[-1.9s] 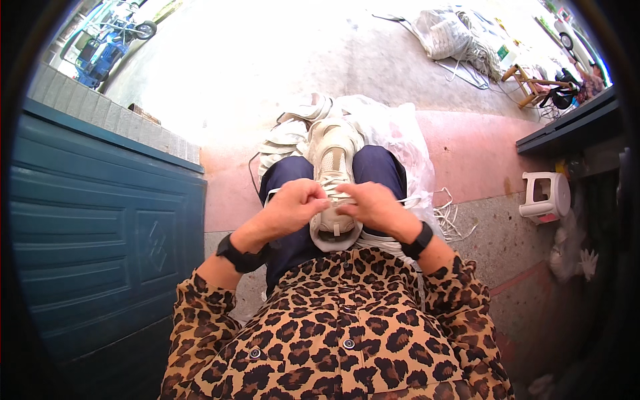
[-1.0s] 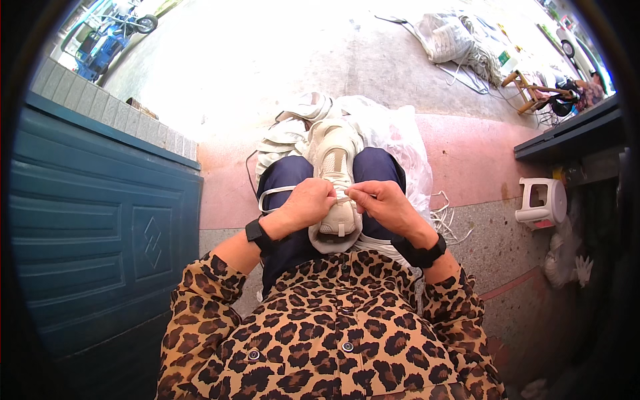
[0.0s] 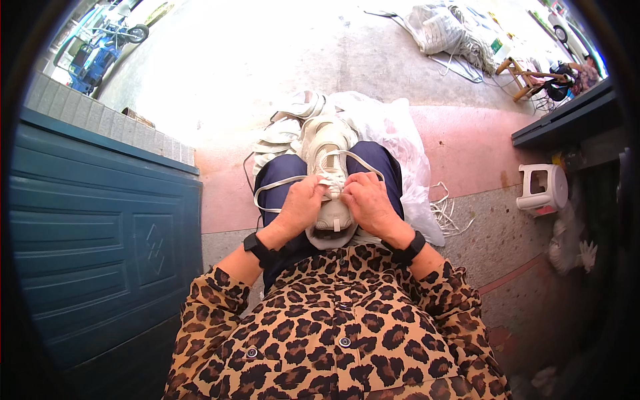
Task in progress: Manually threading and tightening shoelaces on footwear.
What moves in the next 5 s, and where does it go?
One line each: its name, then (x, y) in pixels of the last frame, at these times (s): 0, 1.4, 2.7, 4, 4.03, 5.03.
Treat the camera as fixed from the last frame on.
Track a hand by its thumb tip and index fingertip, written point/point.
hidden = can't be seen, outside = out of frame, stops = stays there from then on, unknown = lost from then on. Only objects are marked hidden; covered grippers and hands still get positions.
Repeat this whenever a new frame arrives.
left hand: (322, 183)/(323, 183) (301, 181)/(301, 185) (283, 156)/(287, 163) (303, 202)/(303, 201) (302, 202)/(302, 201) (315, 192)/(313, 186)
right hand: (346, 195)/(349, 192) (349, 198)/(346, 185) (342, 192)/(338, 183) (361, 201)/(357, 197) (360, 201)/(355, 196) (356, 208)/(355, 200)

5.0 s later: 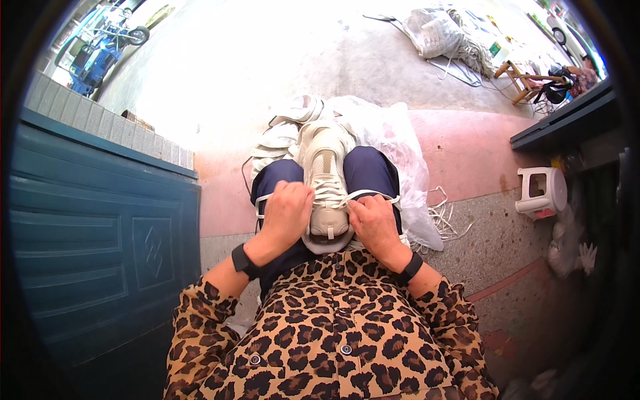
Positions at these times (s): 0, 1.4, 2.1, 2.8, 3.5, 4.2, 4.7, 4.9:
left hand: (312, 197)/(310, 191) (301, 200)/(302, 198) (299, 188)/(298, 200) (231, 111)/(237, 119) (304, 205)/(309, 208) (297, 212)/(295, 212) (311, 222)/(302, 217) (307, 221)/(302, 214)
right hand: (352, 213)/(351, 205) (330, 216)/(332, 215) (391, 138)/(402, 168) (534, 81)/(530, 90) (361, 205)/(359, 202) (351, 205)/(356, 204) (348, 215)/(358, 215) (351, 214)/(358, 212)

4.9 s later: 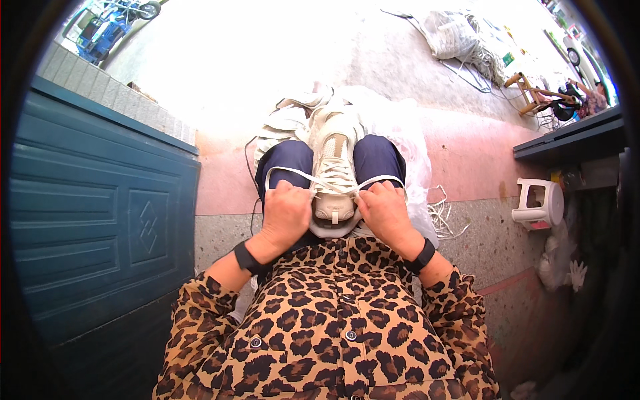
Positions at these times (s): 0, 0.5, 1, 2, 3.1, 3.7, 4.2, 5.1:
stack of beige shoe uppers, laced: (335, 172) (336, 160) (325, 153) (331, 162) (331, 180) (336, 172) (333, 173) (331, 176)
white shoelace: (335, 178) (346, 179) (347, 174) (334, 180) (345, 184) (357, 175) (329, 170) (331, 179)
left hand: (313, 205)/(309, 198) (336, 191)/(331, 192) (358, 172)/(357, 171) (316, 180)/(320, 172) (355, 181)/(358, 177) (349, 180)/(350, 174) (348, 198)/(362, 197) (224, 99)/(236, 101)
right hand: (358, 201)/(364, 200) (363, 211)/(359, 203) (348, 204)/(345, 194) (321, 200)/(321, 202) (499, 141)/(466, 172) (416, 103)/(412, 127) (417, 44)/(446, 80) (430, 141)/(421, 148)

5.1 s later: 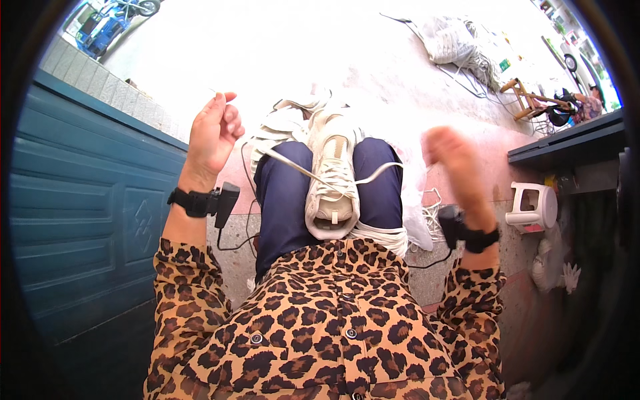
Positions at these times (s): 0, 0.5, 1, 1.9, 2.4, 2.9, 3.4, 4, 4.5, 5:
stack of beige shoe uppers, laced: (333, 177) (334, 177) (336, 169) (335, 160) (337, 166) (332, 168) (326, 166) (318, 163) (326, 159) (303, 165)
white shoelace: (333, 180) (334, 181) (337, 175) (333, 181) (341, 184) (333, 180) (311, 154) (305, 152) (318, 152) hidden
left hand: (227, 96)/(239, 99) (303, 202)/(307, 198) (308, 194)/(306, 196) (313, 212)/(313, 207) (339, 174)/(337, 171) (326, 239)/(331, 229) (298, 203)/(304, 192) (288, 220)/(291, 205) (315, 220)/(318, 202) (285, 220)/(283, 200)
right hand: (432, 145)/(422, 151) (365, 203)/(365, 204) (366, 204)/(364, 200) (352, 216)/(350, 209) (354, 178)/(353, 173) (378, 196)/(378, 192) (350, 210)/(362, 192) (348, 194)/(356, 182) (357, 188)/(353, 179) (348, 178)/(341, 177)

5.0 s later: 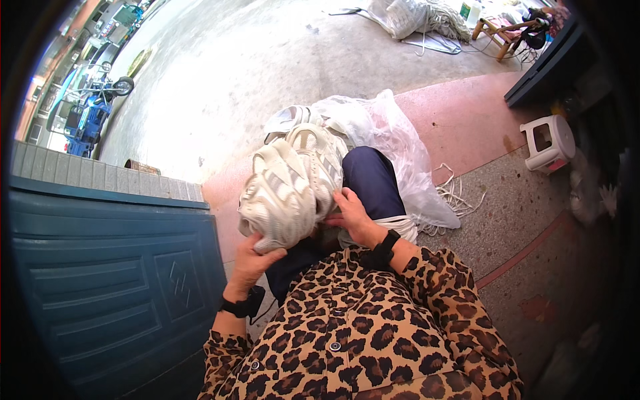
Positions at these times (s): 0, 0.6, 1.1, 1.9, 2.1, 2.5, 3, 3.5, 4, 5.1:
stack of beige shoe uppers, laced: (285, 195) (287, 185) (285, 183) (284, 172) (278, 174) (256, 183) (227, 152) (255, 163) (289, 155) (271, 149)
white shoelace: hidden hidden hidden hidden hidden hidden (206, 101) hidden hidden (308, 154)
stack of beige shoe uppers, unlaced: hidden hidden hidden (333, 147) (328, 147) (324, 118) (361, 122) hidden hidden hidden
left hand: (283, 250)/(278, 232) (260, 232)/(261, 216) (263, 222)/(263, 209) (270, 215)/(268, 201) (276, 220)/(273, 206) (280, 241)/(277, 218) (245, 199)/(246, 171) (286, 187)/(284, 178) (313, 195)/(310, 182) (327, 207)/(326, 196)
right hand: (335, 190)/(331, 191) (307, 173)/(322, 177) (308, 166)/(313, 172) (331, 171)/(335, 165) (333, 172)/(338, 165) (347, 151)/(352, 140) (388, 124)/(369, 120) unknown

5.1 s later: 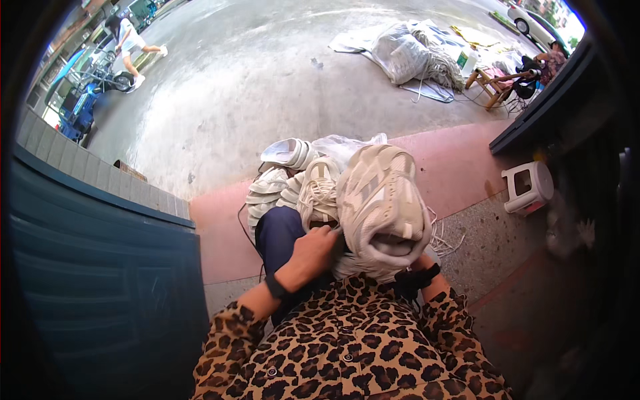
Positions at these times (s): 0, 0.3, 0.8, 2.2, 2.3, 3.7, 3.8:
stack of beige shoe uppers, unlaced: hidden (347, 222) (312, 217) (254, 225) (260, 224) (276, 241) (277, 242)
single beige shoe upper: hidden hidden hidden (348, 192) (338, 197) (303, 211) (306, 212)
left hand: (331, 242)/(332, 232) (368, 299)/(364, 264) (317, 282)/(305, 248) (235, 264)/(237, 236) (245, 267)/(248, 236) (280, 307)/(282, 248) (286, 303)/(285, 244)

